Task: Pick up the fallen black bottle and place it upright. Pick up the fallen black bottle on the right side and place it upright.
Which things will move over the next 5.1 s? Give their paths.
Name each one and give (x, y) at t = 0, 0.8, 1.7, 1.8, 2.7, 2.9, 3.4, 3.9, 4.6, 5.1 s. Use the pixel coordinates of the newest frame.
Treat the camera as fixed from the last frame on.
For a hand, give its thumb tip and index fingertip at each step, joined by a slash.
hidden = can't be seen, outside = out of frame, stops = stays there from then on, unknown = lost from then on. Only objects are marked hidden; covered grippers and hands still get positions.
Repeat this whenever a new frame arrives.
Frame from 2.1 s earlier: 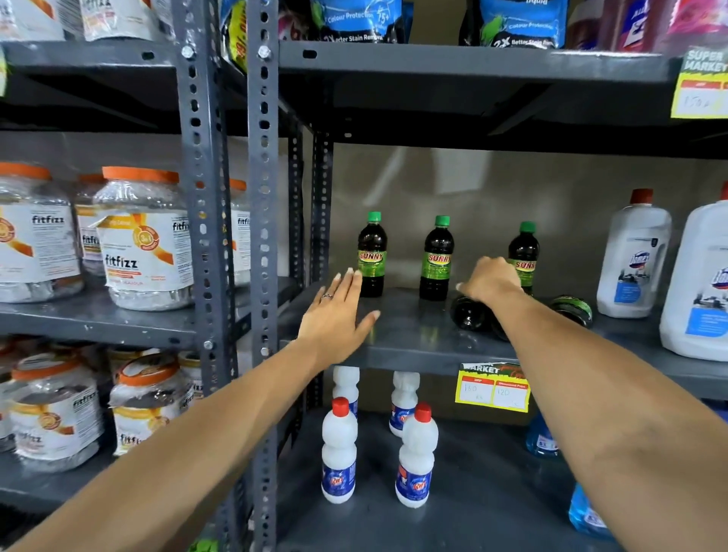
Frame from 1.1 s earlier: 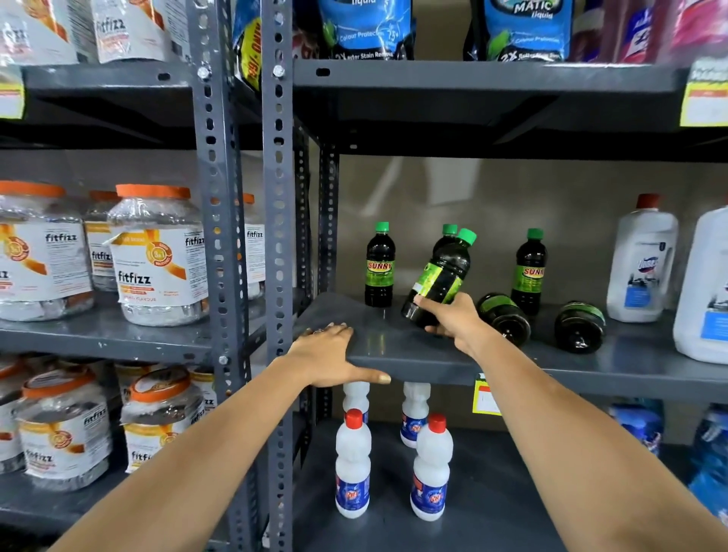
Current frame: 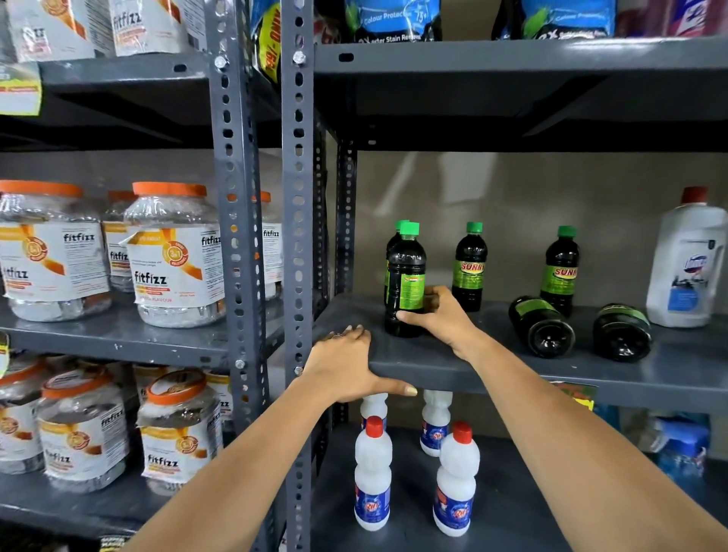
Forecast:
black Sunny bottle with green cap: (540, 326) (540, 326) (540, 326) (540, 326) (554, 325) (525, 307) (502, 285) (498, 285) (495, 284) (489, 285)
left hand: (413, 390)/(369, 331) (414, 390)/(368, 333) (414, 389)/(369, 328) (414, 389)/(370, 328) (499, 399)/(457, 332) (486, 403)/(456, 331) (497, 390)/(453, 329) (498, 390)/(444, 328) (502, 390)/(447, 328) (509, 392)/(463, 334)
right hand: (397, 317)/(419, 293) (398, 322)/(417, 286) (393, 321)/(417, 283) (392, 322)/(418, 284) (518, 310)/(545, 329) (502, 295)/(518, 310) (484, 308)/(499, 289) (488, 315)/(501, 290) (478, 321)/(496, 287) (477, 319)/(494, 287)

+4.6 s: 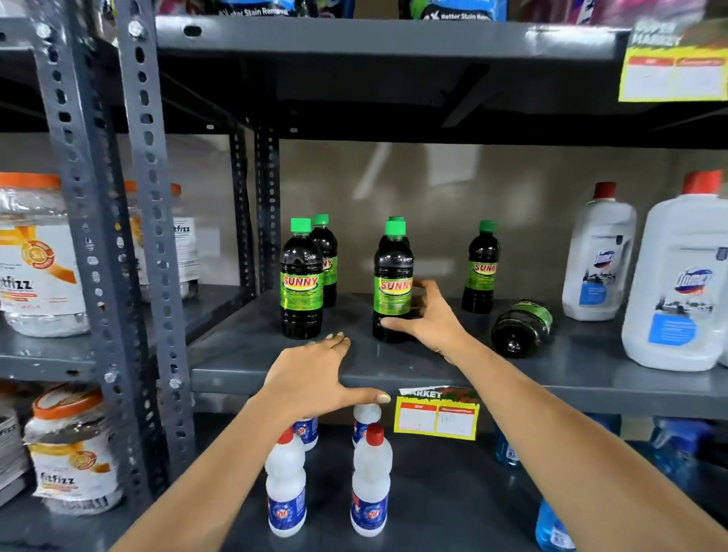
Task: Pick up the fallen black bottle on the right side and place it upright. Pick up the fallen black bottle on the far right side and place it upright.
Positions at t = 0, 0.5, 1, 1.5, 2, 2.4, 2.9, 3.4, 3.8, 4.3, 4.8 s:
black Sunny bottle with green cap: (522, 328) (522, 328) (522, 328) (524, 332) (506, 289) (508, 290) (509, 290) (506, 290) (507, 291) (513, 295) (513, 295)
left hand: (386, 397)/(350, 330) (387, 402)/(363, 337) (466, 402)/(455, 356) (471, 385)/(459, 359) (470, 386)/(448, 344) (471, 385)/(448, 343) (472, 387)/(449, 345) (471, 356)/(443, 365) (415, 330)/(376, 303) (420, 338)/(392, 313) (418, 341)/(376, 306)
right hand: (377, 323)/(407, 285) (379, 321)/(405, 286) (462, 247)/(466, 266) (508, 303)/(526, 318) (493, 307)/(509, 288) (488, 310)/(513, 287) (491, 316)/(516, 289) (491, 318)/(505, 294) (490, 315)/(508, 295) (497, 323)/(512, 300) (503, 313)/(538, 279)

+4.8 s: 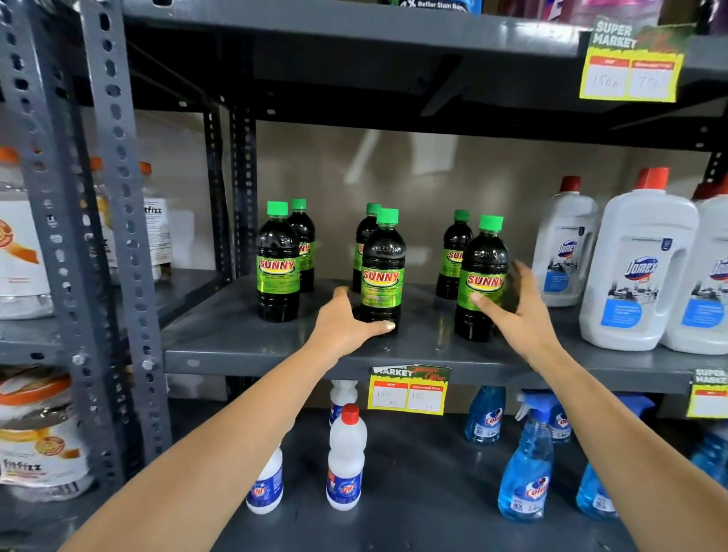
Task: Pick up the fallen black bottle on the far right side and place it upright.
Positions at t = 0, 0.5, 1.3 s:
left hand: (391, 324)/(353, 291) (277, 351)/(239, 317) (273, 375)/(235, 310)
right hand: (472, 297)/(506, 266) (291, 284)/(293, 269) (246, 309)/(272, 285)

